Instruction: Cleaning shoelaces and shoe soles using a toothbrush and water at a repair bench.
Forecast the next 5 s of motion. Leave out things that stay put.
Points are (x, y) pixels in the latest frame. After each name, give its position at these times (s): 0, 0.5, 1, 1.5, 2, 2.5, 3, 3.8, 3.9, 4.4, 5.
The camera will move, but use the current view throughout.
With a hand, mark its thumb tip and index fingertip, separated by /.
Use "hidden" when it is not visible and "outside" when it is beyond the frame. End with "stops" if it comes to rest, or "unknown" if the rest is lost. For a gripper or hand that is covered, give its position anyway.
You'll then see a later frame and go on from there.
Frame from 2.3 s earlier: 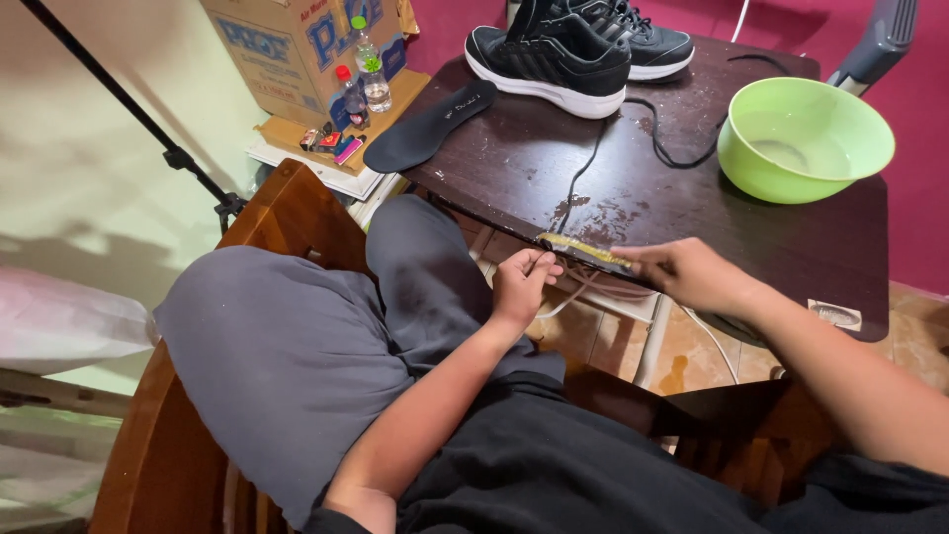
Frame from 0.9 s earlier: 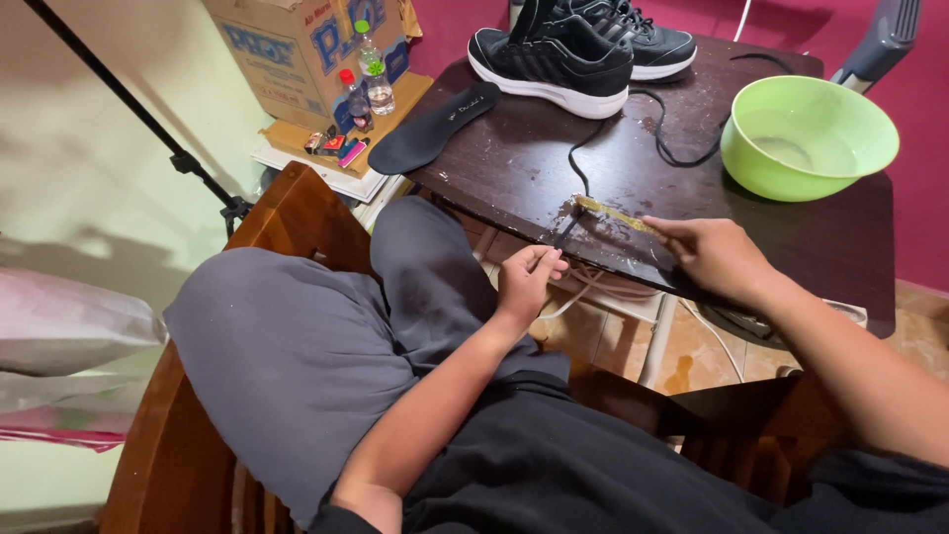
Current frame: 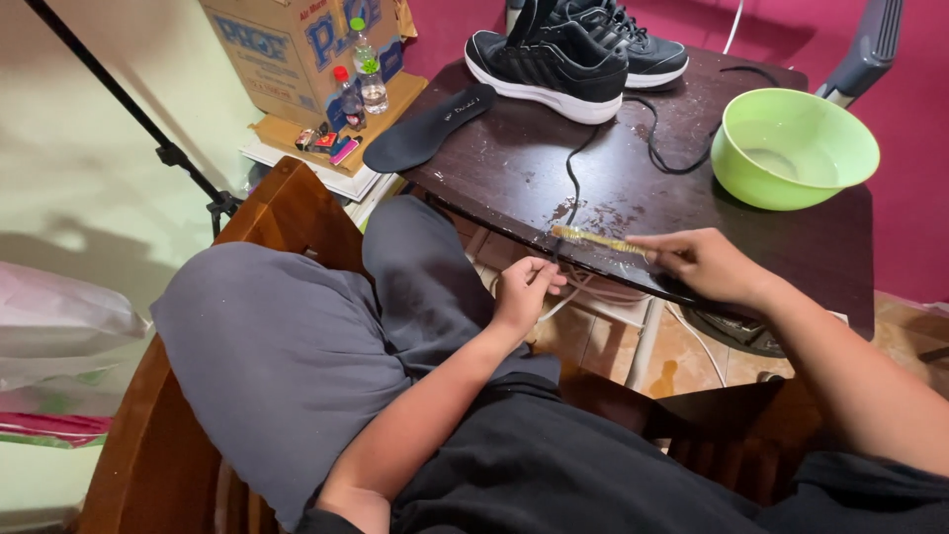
yellow toothbrush: (608, 243) (598, 259) (599, 250) (612, 228) (623, 220) (615, 229) (606, 243) (602, 251) (614, 233) (621, 241) (615, 242)
right hand: (662, 259)/(634, 234) (648, 275)/(622, 256) (658, 267)/(625, 244) (651, 257)/(627, 236) (665, 259)/(630, 233) (654, 267)/(622, 245) (651, 271)/(621, 247) (644, 266)/(623, 248) (663, 259)/(638, 238) (677, 257)/(648, 236) (679, 258)/(638, 236)

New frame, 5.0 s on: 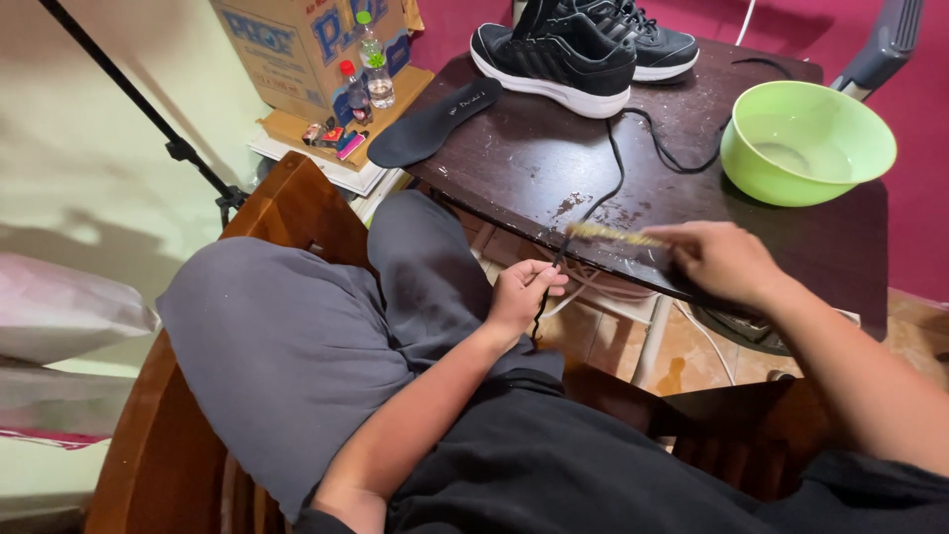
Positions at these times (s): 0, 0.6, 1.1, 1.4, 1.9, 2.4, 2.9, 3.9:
yellow toothbrush: (621, 236) (639, 212) (620, 238) (608, 251) (603, 255) (609, 238) (595, 257) (642, 213)
right hand: (687, 253)/(644, 230) (693, 248)/(658, 222) (669, 253)/(647, 234) (668, 261)/(637, 241) (663, 265)/(634, 246) (662, 265)/(634, 242) (642, 273)/(619, 260) (686, 251)/(653, 226)

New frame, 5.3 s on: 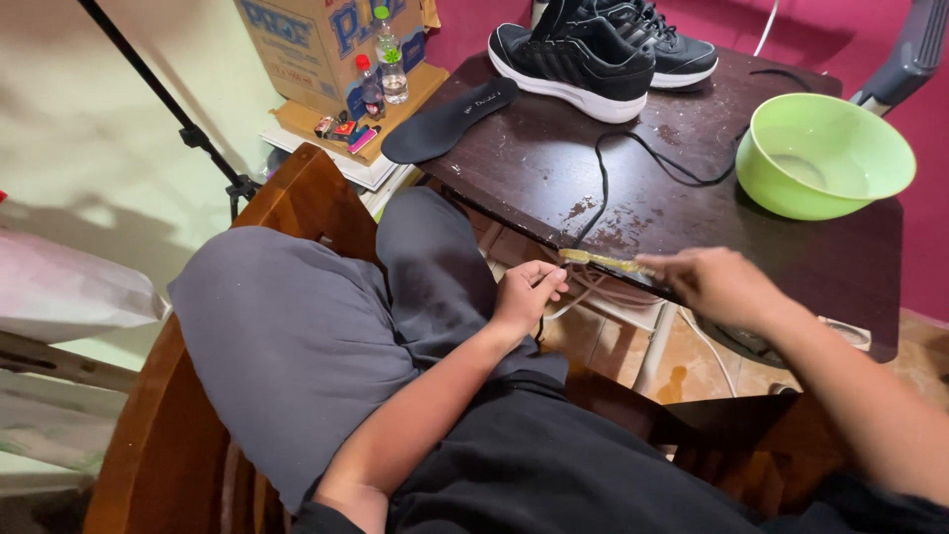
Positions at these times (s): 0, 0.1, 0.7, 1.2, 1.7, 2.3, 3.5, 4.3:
yellow toothbrush: (614, 263) (613, 259) (614, 249) (629, 234) (637, 233) (618, 253) (647, 222) (644, 225)
right hand: (668, 280)/(634, 264) (668, 274)/(636, 257) (673, 269)/(644, 243) (674, 255)/(652, 235) (690, 260)/(659, 237) (681, 266)/(644, 245) (699, 256)/(664, 231) (694, 257)/(667, 232)

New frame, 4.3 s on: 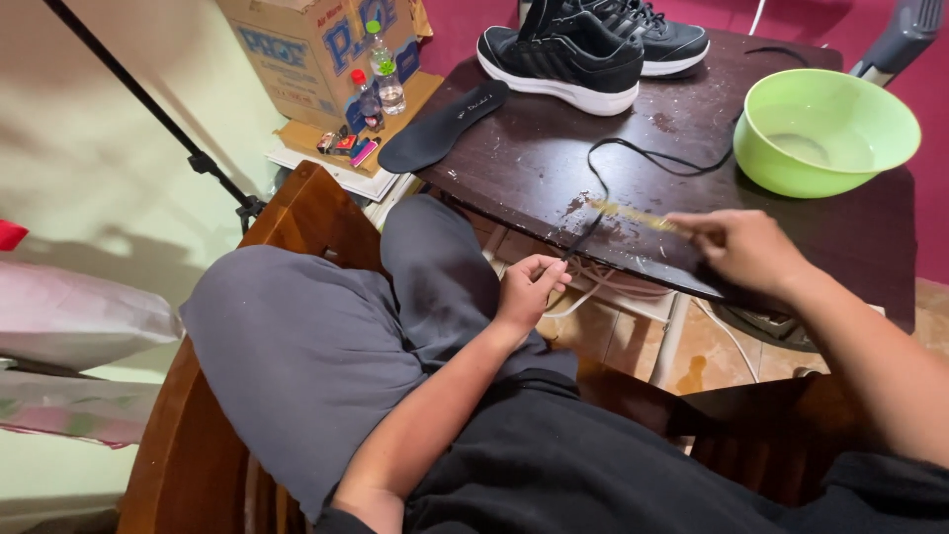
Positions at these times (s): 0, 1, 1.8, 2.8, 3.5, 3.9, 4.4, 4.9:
yellow toothbrush: (642, 217) (653, 196) (624, 211) (604, 235) (633, 196) (604, 234) (603, 236) (614, 220)
left hand: (562, 263)/(564, 270) (547, 247)/(551, 255) (553, 243)/(558, 250) (552, 254)/(556, 259) (555, 256)/(558, 259) (554, 258)/(558, 260) stops
right hand: (695, 245)/(666, 222) (716, 217)/(691, 201) (665, 232)/(640, 214) (660, 241)/(630, 221) (666, 220)/(642, 202) (657, 237)/(629, 219) (651, 242)/(626, 224) (665, 227)/(634, 218)

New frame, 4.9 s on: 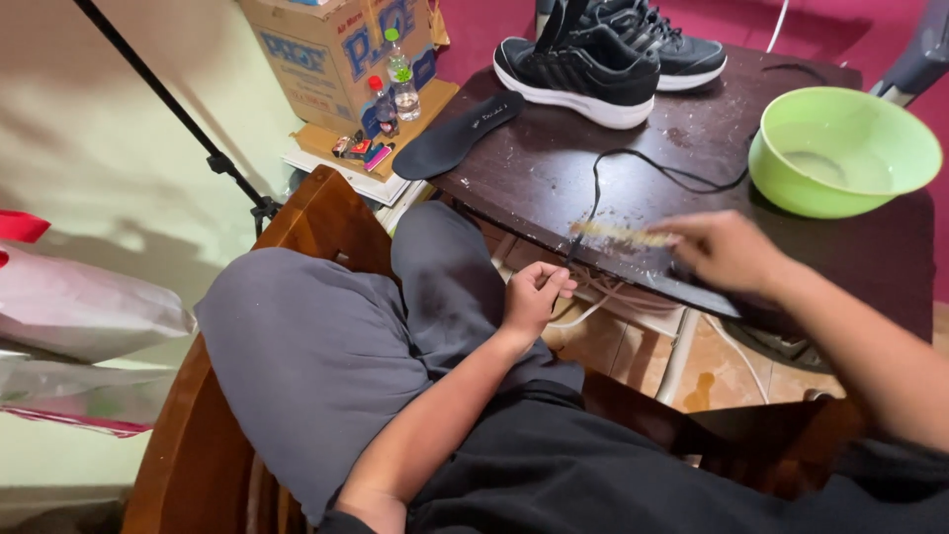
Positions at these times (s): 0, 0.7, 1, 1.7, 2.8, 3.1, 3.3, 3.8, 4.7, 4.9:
yellow toothbrush: (626, 234) (618, 252) (625, 238) (653, 206) (652, 208) (644, 216) (659, 205) (641, 223) (639, 216) (628, 235)
black shoelace: (661, 169) (659, 180) (651, 198) (668, 174) (668, 178) (668, 181) (673, 179) (675, 181) (668, 191) (665, 191)
right hand: (677, 244)/(646, 233) (671, 259)/(638, 250) (678, 242)/(648, 229) (691, 232)/(662, 216) (693, 234)/(664, 221) (685, 237)/(661, 225) (694, 234)/(666, 217) (691, 243)/(658, 233) (679, 244)/(651, 226) (680, 246)/(652, 237)

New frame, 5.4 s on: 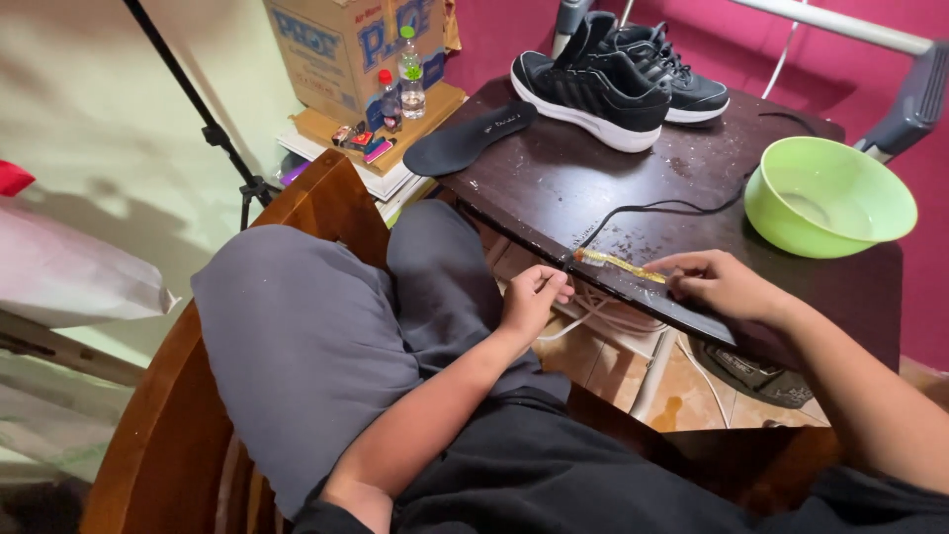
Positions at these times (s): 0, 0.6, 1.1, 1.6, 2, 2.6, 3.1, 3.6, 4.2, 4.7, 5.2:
yellow toothbrush: (623, 266) (623, 253) (614, 267) (645, 229) (646, 224) (609, 223) (622, 221) (630, 214) (642, 202) (604, 242) (614, 218)
black shoelace: (664, 206) (670, 199) (672, 194) stops
left hand: (563, 274)/(566, 281) (563, 274)/(566, 281) (562, 274)/(566, 282) (563, 276)/(565, 282) (557, 271)/(559, 276) (552, 261)/(554, 265) (550, 262)/(553, 267) (551, 264)/(553, 268) (549, 269)/(551, 274) stops
right hand: (688, 271)/(651, 258) (678, 268)/(645, 258) (678, 275)/(640, 259) (681, 255)/(658, 236) (690, 237)/(669, 223) (648, 225)/(638, 222) (660, 228)/(648, 221) (669, 222)/(660, 217) (667, 220)/(658, 212) (647, 241)/(637, 234) (660, 230)/(649, 227)

